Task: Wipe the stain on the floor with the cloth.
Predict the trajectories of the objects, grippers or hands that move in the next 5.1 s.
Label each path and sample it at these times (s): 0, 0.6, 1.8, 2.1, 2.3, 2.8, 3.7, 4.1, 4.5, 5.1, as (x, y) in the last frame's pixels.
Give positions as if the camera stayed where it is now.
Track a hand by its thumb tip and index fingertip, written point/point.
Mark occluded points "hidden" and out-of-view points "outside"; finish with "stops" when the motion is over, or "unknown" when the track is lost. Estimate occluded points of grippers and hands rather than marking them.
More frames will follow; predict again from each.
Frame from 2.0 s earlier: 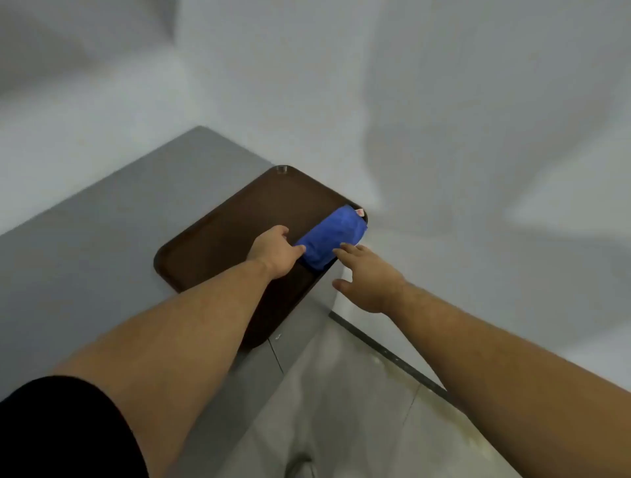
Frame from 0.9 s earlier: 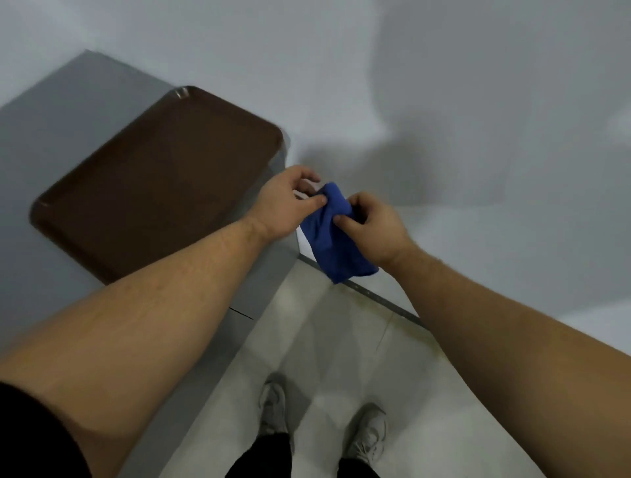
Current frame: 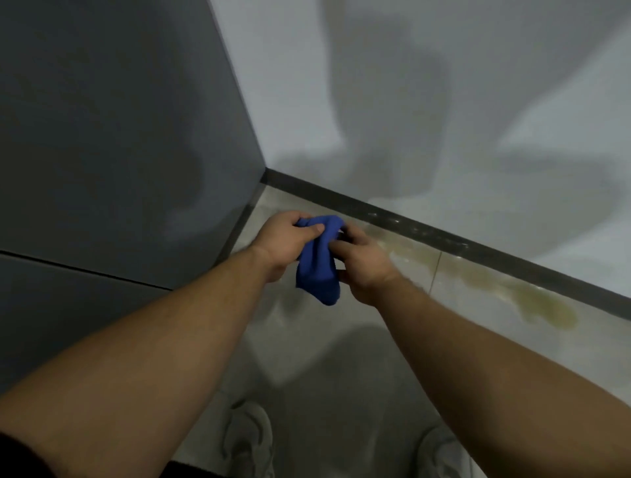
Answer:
blue cloth: (319, 258) (330, 265) (341, 261) (330, 251) (340, 241) (348, 246) (378, 265) (366, 256) (366, 256) (396, 274)
left hand: (321, 228)/(319, 224) (323, 240)/(318, 240) (294, 245)/(296, 231) (295, 245)/(296, 228) (295, 245)/(295, 229) (318, 246)/(318, 231) (326, 259)/(330, 238) (326, 258)/(330, 238) (327, 259)/(331, 238) (334, 259)/(334, 239)
right hand: (327, 243)/(327, 225) (346, 252)/(350, 253) (320, 265)/(326, 240) (309, 251)/(313, 228) (318, 240)/(329, 217) (329, 244)/(335, 221) (364, 268)/(364, 242) (354, 259)/(351, 235) (349, 256)/(352, 231) (379, 271)/(383, 247)

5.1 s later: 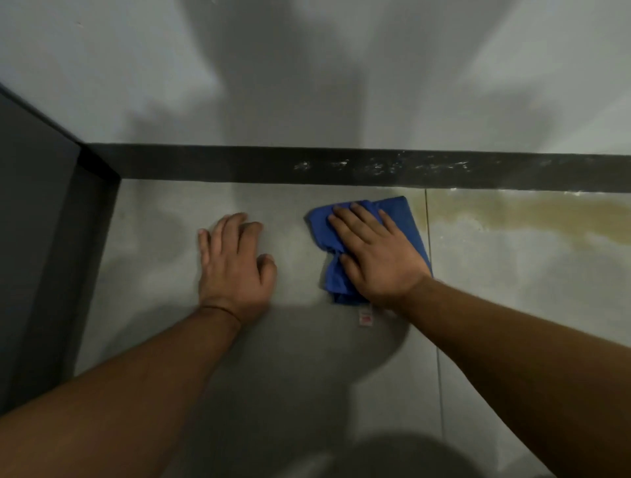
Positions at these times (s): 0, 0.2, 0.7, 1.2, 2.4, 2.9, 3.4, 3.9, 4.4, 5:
blue cloth: (370, 248) (386, 246) (385, 229) (414, 235) (405, 230) (413, 229) (397, 230) (299, 183) (316, 185) (376, 199)
left hand: (265, 260)/(257, 228) (301, 248)/(296, 220) (309, 252)/(303, 221) (313, 250)/(304, 219) stops
right hand: (341, 253)/(335, 214) (359, 239)/(358, 203) (358, 224)/(358, 191) (385, 225)/(397, 193) (375, 221)/(392, 188) (382, 220)/(400, 188) (375, 218)/(373, 195) (301, 181)/(298, 170) (320, 180)/(321, 168) (384, 187)/(383, 175)

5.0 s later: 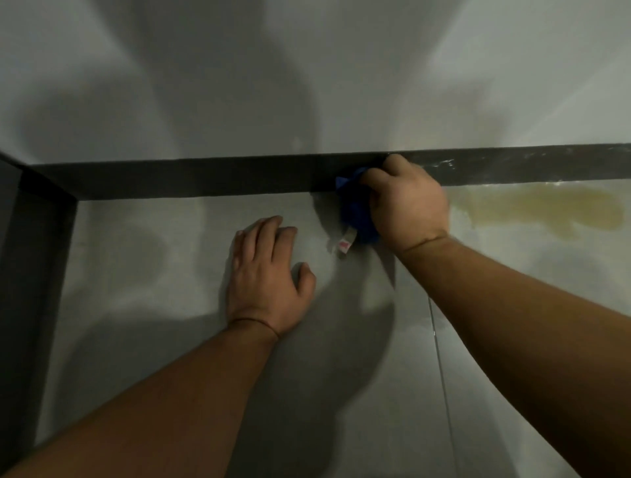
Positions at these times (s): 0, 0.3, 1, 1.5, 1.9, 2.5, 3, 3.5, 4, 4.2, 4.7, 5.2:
blue cloth: (363, 204) (389, 196) (374, 197) (347, 197) (352, 195) (407, 242) (421, 237) (444, 274) (461, 235) (469, 235) (469, 245) (486, 265)
left hand: (302, 266)/(289, 232) (302, 265)/(288, 232) (302, 264)/(286, 231) (302, 267)/(285, 233) (303, 269)/(286, 235) (303, 268)/(287, 234) (302, 265)/(287, 232) (311, 269)/(293, 235) (399, 265)/(386, 228) stops
right hand: (370, 191)/(368, 178) (404, 187)/(401, 180) (402, 182)/(412, 174) (367, 174)/(377, 169) (378, 174)/(387, 163) (401, 210)/(396, 199) (392, 222)/(398, 190) (417, 273)/(408, 240) (436, 228)/(441, 203) (446, 218)/(457, 192) (441, 237)/(447, 205) (456, 260)/(456, 222)

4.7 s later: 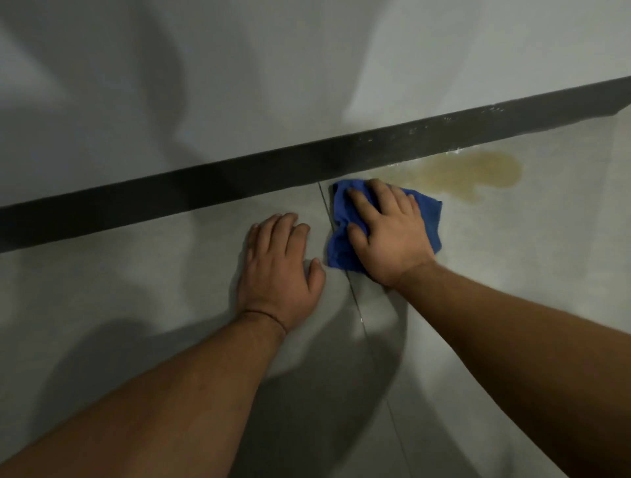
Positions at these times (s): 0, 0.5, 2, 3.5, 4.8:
blue cloth: (382, 225) (399, 241) (426, 204) (499, 209) (512, 192)
left hand: (314, 259)/(300, 227) (317, 262)/(300, 226) (367, 241)/(357, 208) stops
right hand: (352, 223)/(357, 190) (370, 242)/(367, 205) (398, 196)/(399, 169) (476, 200)/(477, 173) (499, 179)/(498, 160)

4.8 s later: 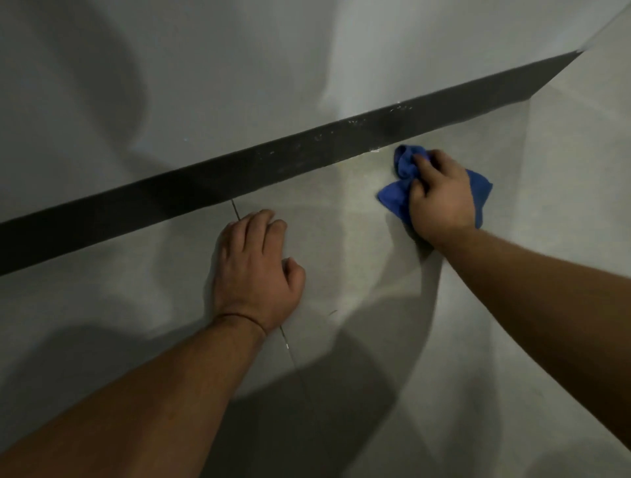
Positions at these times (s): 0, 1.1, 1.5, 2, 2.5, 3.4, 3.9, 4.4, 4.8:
blue cloth: (432, 191) (363, 197) (358, 195) (354, 203) (276, 229) (336, 250) (280, 262) (282, 254) (261, 193)
left hand: (286, 260)/(274, 226) (286, 259)/(273, 225) (288, 260)/(274, 224) (218, 271)/(204, 238) (207, 278)/(196, 244) (207, 282)/(201, 247) (207, 272)/(200, 250) (307, 237)/(293, 220) (260, 177)/(242, 177)
right hand: (418, 179)/(417, 159) (346, 196)/(340, 173) (327, 194)/(332, 169) (322, 204)/(334, 173) (236, 243)/(239, 202) (308, 247)/(309, 210) (310, 233)/(296, 205) (362, 249)/(358, 225) (358, 249)/(355, 226)

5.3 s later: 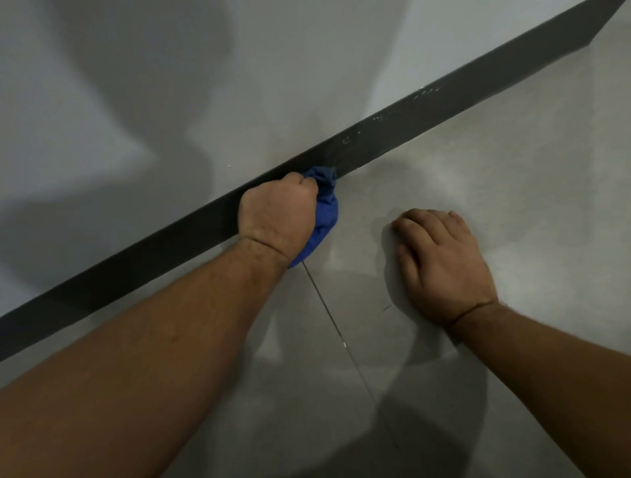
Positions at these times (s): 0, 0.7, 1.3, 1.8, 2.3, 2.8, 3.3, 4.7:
blue cloth: (313, 212) (313, 209) (327, 179) (347, 163) (371, 150) (402, 135) (430, 112) (414, 180)
left hand: (307, 186)/(303, 184) (318, 177)/(322, 167) (323, 198)/(342, 161) (348, 180)/(347, 161) (376, 162)/(373, 149) (397, 158)/(396, 138) (423, 138)/(420, 114) (417, 197)/(421, 144)
right hand: (404, 243)/(402, 221) (402, 244)/(400, 222) (407, 242)/(403, 222) (444, 229)/(446, 208) (441, 230)/(443, 207) (441, 232)/(443, 208) (439, 233)/(444, 209) (447, 231)/(445, 207)

